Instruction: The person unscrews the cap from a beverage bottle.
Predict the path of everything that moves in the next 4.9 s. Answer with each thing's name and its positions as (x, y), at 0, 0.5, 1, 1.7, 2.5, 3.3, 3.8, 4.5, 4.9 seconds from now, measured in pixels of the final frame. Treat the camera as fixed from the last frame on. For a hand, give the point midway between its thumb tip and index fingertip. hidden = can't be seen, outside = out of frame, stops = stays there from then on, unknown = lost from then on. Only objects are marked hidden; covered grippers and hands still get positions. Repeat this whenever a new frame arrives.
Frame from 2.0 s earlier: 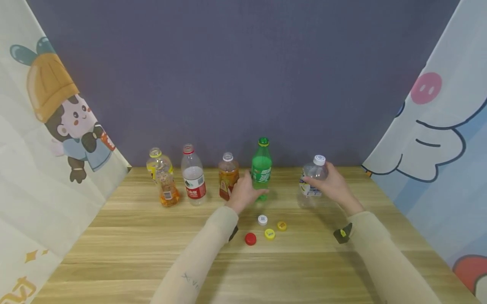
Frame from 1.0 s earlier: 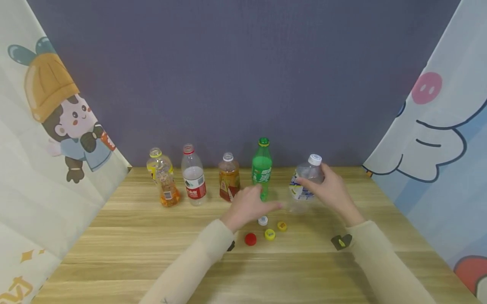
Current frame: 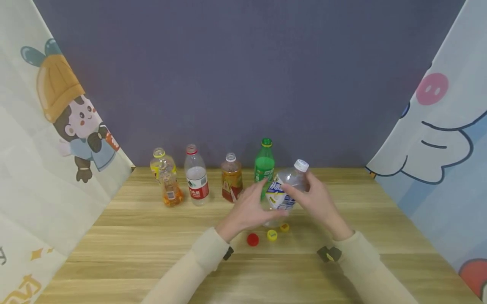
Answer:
clear bottle with blue and white label: (283, 193) (278, 193) (272, 192) (266, 195) (261, 197) (260, 198) (260, 198) (258, 202) (256, 207)
white bottle cap: (301, 165) (299, 166) (294, 168) (292, 173) (291, 184) (290, 186) (290, 185) (287, 189) (285, 193)
left hand: (279, 194) (285, 202) (276, 204) (267, 206) (259, 204) (257, 204) (256, 204) (253, 209) (254, 216)
right hand: (290, 181) (287, 180) (281, 184) (284, 184) (300, 184) (298, 184) (298, 184) (294, 189) (292, 193)

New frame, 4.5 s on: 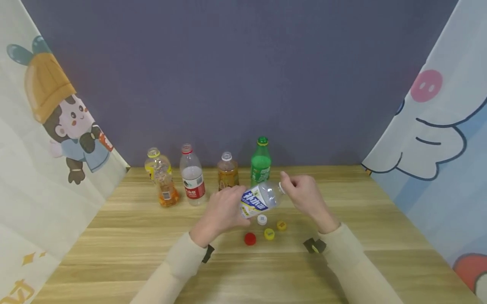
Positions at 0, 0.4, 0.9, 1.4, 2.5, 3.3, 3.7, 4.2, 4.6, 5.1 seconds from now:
clear bottle with blue and white label: (254, 201) (253, 206) (251, 208) (251, 201) (249, 207) stops
white bottle cap: (283, 187) (282, 191) (281, 194) (281, 190) (280, 194) stops
right hand: (291, 188) (289, 192) (288, 194) (286, 187) (284, 199) (287, 195) (286, 193) (282, 196) (281, 198) (278, 195)

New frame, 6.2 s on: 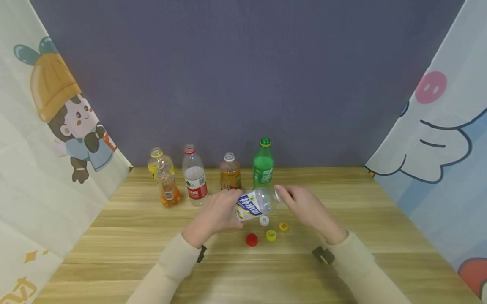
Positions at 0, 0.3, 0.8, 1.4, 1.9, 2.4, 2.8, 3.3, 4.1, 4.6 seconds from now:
right hand: (280, 196) (281, 196) (281, 198) (290, 194) (289, 195) (284, 198) (285, 200) (282, 200) (288, 195) (285, 197)

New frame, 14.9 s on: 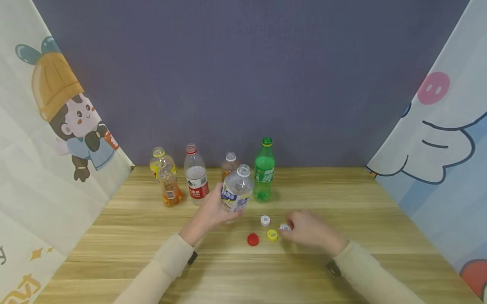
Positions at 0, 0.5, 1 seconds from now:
right hand: (289, 234) (289, 241) (290, 244)

